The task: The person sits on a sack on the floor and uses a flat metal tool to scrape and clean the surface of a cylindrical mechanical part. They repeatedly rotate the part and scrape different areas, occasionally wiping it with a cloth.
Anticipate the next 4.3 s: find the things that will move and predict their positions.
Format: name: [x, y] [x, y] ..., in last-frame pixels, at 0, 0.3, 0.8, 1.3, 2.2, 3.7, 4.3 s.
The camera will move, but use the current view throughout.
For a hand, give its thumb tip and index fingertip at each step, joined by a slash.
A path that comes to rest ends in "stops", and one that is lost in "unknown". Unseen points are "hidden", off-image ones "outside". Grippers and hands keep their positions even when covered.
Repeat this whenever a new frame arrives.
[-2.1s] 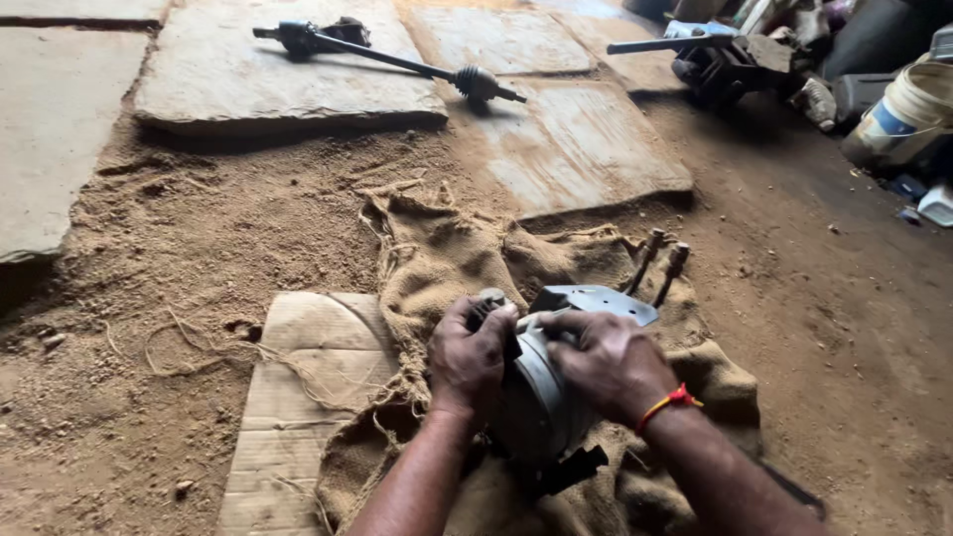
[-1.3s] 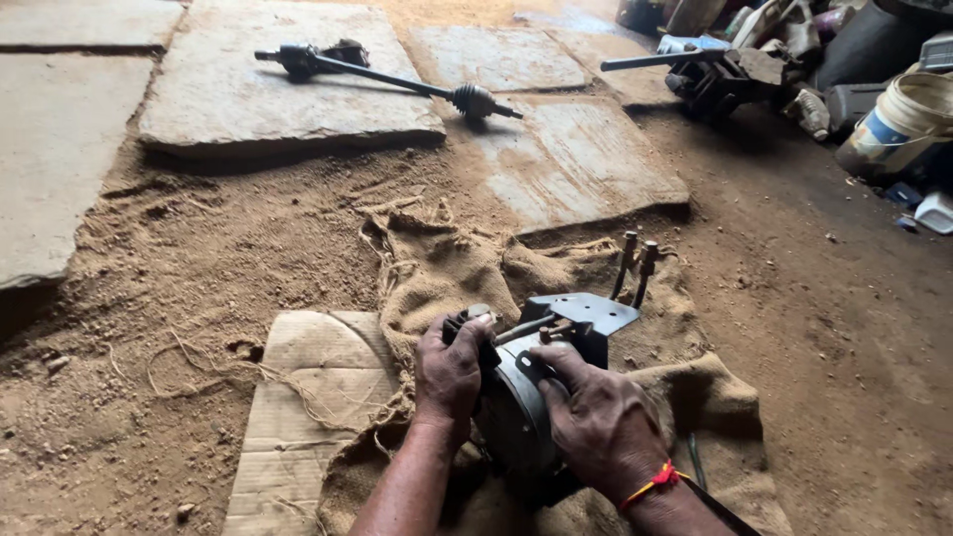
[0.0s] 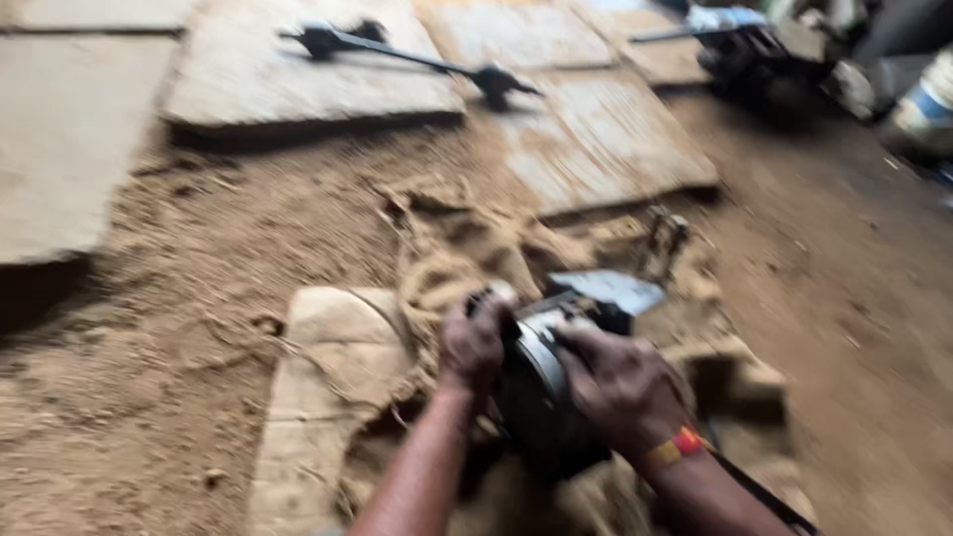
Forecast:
flat dark metal scraper blade: [733, 473] [725, 477] [723, 521] [708, 450] [725, 439] [574, 359] hidden
right hand: [565, 368]/[562, 353] [560, 373]/[556, 345] [559, 382]/[558, 352] [549, 356]/[541, 334] [524, 355]/[525, 336] [586, 381]/[581, 346] [594, 400]/[592, 360]

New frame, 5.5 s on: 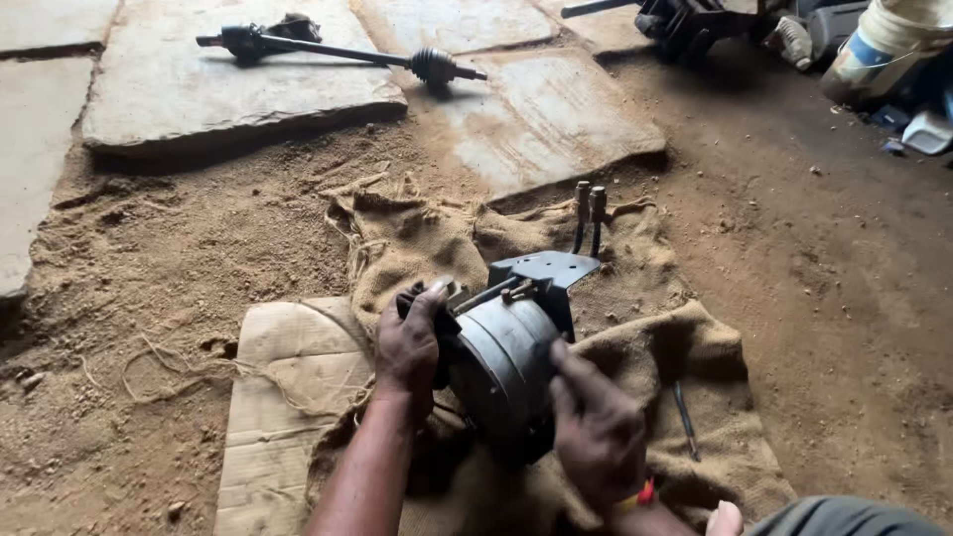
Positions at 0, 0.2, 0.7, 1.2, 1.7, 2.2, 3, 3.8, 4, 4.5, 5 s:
flat dark metal scraper blade: hidden [544, 358] [547, 340] [620, 364] [706, 391] [693, 360] [543, 319] [534, 323] [533, 323] [527, 319] [525, 317]
right hand: [557, 396]/[556, 363] [554, 398]/[557, 361] [561, 371]/[558, 334] [539, 339]/[531, 314] [523, 323]/[511, 316] [507, 314]/[502, 309] [563, 350]/[553, 308] [558, 365]/[549, 330] [559, 355]/[546, 325] [555, 354]/[542, 324] [552, 349]/[538, 323]

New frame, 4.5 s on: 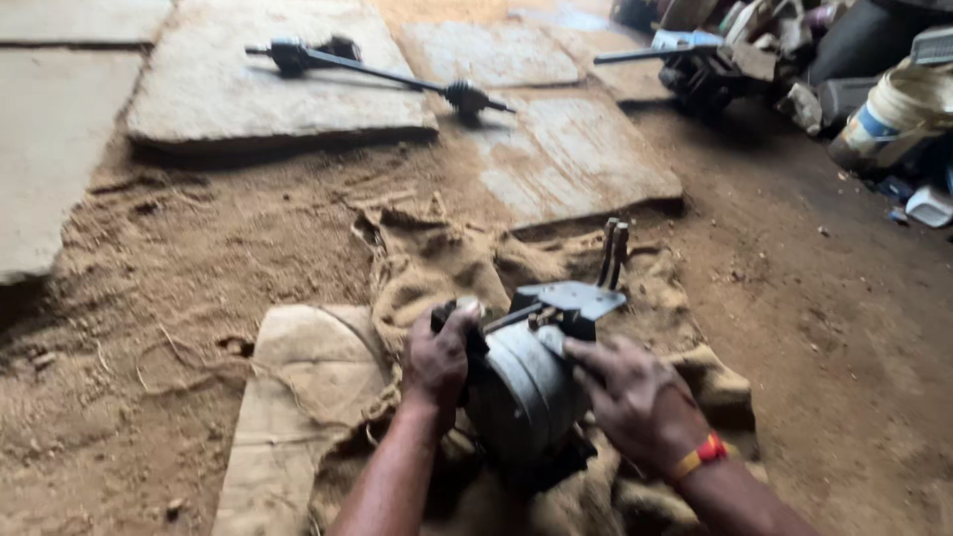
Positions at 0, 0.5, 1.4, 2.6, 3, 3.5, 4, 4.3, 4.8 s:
cylindrical metal part with bracket and pipes: [527, 384] [525, 384] [518, 383] [515, 384] [509, 395] [524, 386] stops
flat dark metal scraper blade: [554, 342] [550, 340] [551, 345] [557, 347] [551, 364] [581, 382] [558, 345] [582, 423] [664, 395]
left hand: [466, 314]/[471, 328] [464, 305]/[469, 321] [461, 312]/[470, 337] [457, 316]/[466, 334] [456, 321]/[465, 307] [450, 319]/[454, 336] [454, 309]/[458, 320] [449, 312]/[455, 325] [446, 324]/[455, 337]
right hand: [579, 380]/[568, 349] [576, 374]/[562, 348] [573, 389]/[571, 356] [579, 391]/[577, 356] [566, 386]/[562, 352] [585, 412]/[584, 387] [565, 369]/[555, 358] [583, 426]/[584, 410] [630, 383]/[633, 390]

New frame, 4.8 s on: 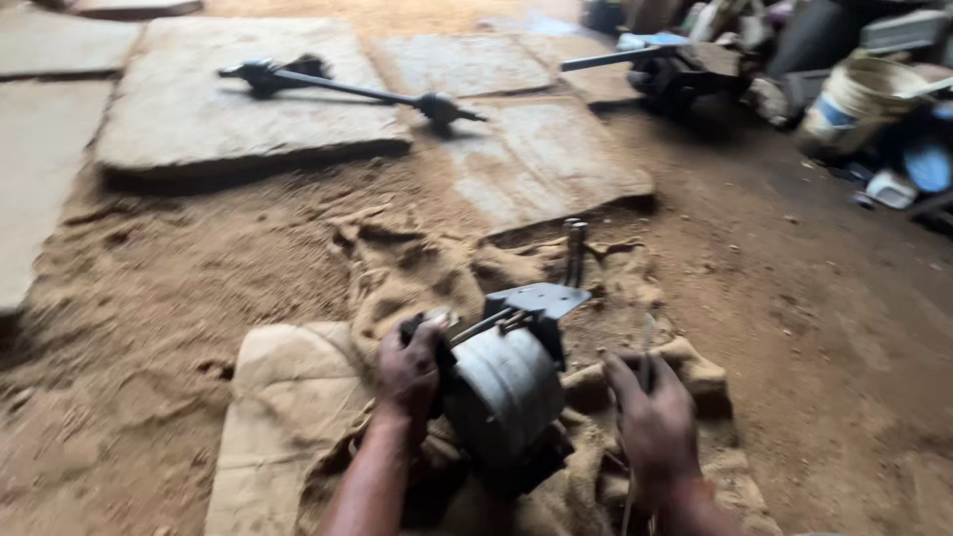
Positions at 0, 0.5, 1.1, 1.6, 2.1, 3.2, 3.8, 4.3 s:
cylindrical metal part with bracket and pipes: [506, 387] [494, 381] [514, 383] [498, 390] [495, 378] [529, 377] [522, 364] [536, 374]
left hand: [430, 325]/[439, 338] [394, 262]/[406, 282] [555, 280]/[535, 283] [531, 270]/[508, 275] [453, 333]/[449, 328] [535, 354]/[509, 297] [541, 401]/[535, 327] [526, 419]/[531, 298]
right hand: [612, 370]/[616, 377] [527, 397]/[537, 337] [559, 408]/[551, 342] [513, 411]/[548, 360] [523, 407]/[556, 360] [529, 389]/[547, 343] [542, 393]/[542, 353] [541, 380]/[544, 338]

